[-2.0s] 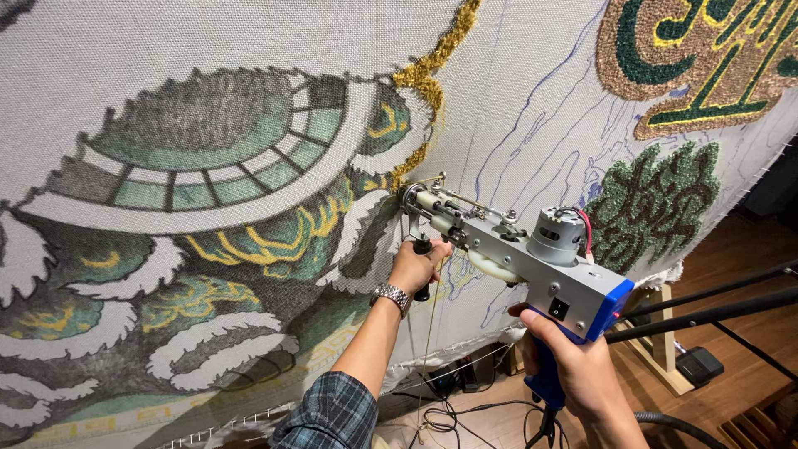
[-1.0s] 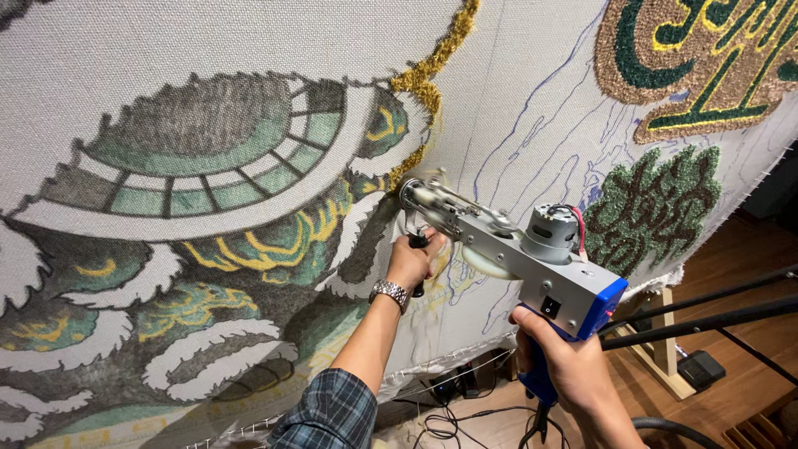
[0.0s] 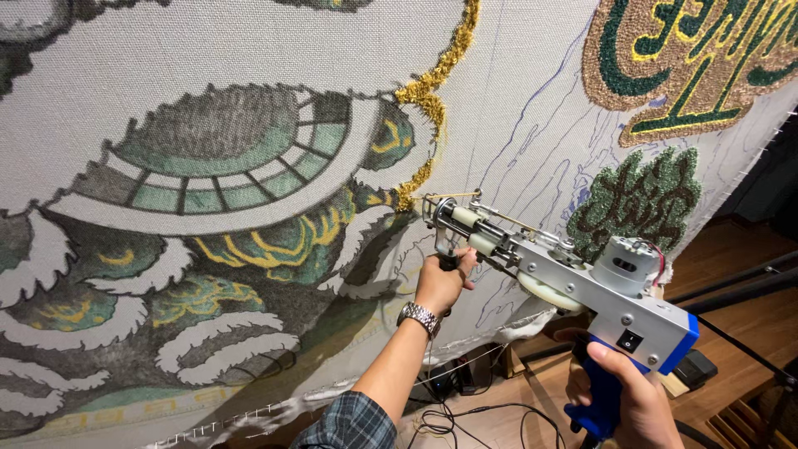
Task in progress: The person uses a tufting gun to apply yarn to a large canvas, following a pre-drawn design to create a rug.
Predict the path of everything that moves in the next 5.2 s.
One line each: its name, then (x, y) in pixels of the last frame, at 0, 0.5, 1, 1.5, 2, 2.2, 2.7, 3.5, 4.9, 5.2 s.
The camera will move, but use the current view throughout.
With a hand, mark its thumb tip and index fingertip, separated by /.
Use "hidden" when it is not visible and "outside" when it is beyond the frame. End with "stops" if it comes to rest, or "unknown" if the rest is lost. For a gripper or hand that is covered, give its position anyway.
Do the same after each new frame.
silver and blue tufting gun: (589, 289) (590, 293) (576, 286) (565, 279) (524, 262) (527, 262) (538, 257) (599, 287) (583, 283) (572, 277)
left hand: (474, 254)/(469, 250) (476, 264)/(478, 264) (468, 269)/(466, 268) (463, 260)/(459, 256) (445, 241)/(439, 238) (445, 238)/(442, 238) (450, 233)/(445, 230) (481, 260)/(477, 268) (475, 275)/(468, 284) (471, 265)/(465, 272)
right hand: (591, 347)/(590, 336) (597, 348)/(584, 339) (585, 340)/(577, 345) (570, 329)/(563, 342) (514, 310)/(518, 325) (515, 309)/(518, 323) (527, 304)/(526, 311) (608, 347)/(590, 342) (592, 339)/(561, 337) (581, 331)/(550, 331)

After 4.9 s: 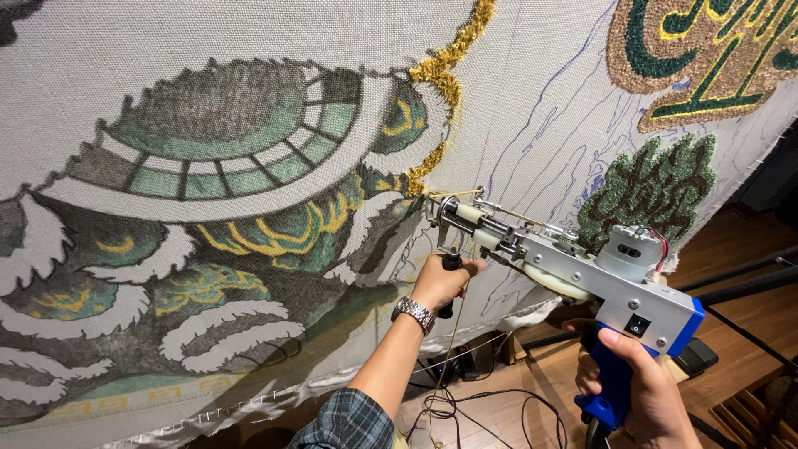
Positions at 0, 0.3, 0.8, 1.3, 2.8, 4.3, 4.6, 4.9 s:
silver and blue tufting gun: (595, 274) (584, 268) (535, 253) (541, 246) (596, 281) (545, 251) stops
left hand: (482, 265)/(475, 275) (478, 255)/(472, 262) (457, 232)/(452, 231) (451, 222)/(448, 221) (480, 260)/(480, 262) (461, 234)/(453, 231) (461, 228)/(453, 230) (462, 222)/(452, 229)
right hand: (605, 331)/(572, 329) (593, 324)/(561, 323) (529, 307)/(532, 311) (531, 296)/(534, 304) (608, 335)/(586, 331) (540, 302)/(538, 306) (535, 300)/(540, 310) (537, 294)/(541, 304)

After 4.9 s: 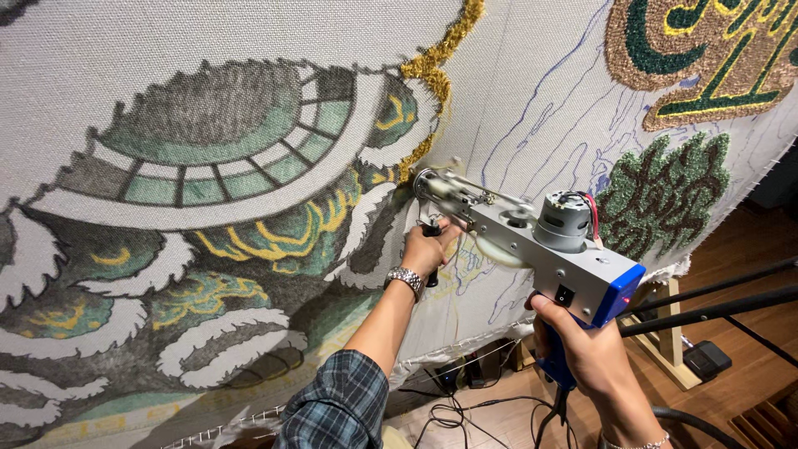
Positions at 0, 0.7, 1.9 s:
silver and blue tufting gun: (546, 251) (609, 281) (593, 281)
left hand: (461, 227)/(452, 234) (488, 254)/(486, 249) (477, 269)/(482, 276)
right hand: (538, 302)/(542, 312) (617, 337)/(603, 333) (608, 338)/(574, 331)

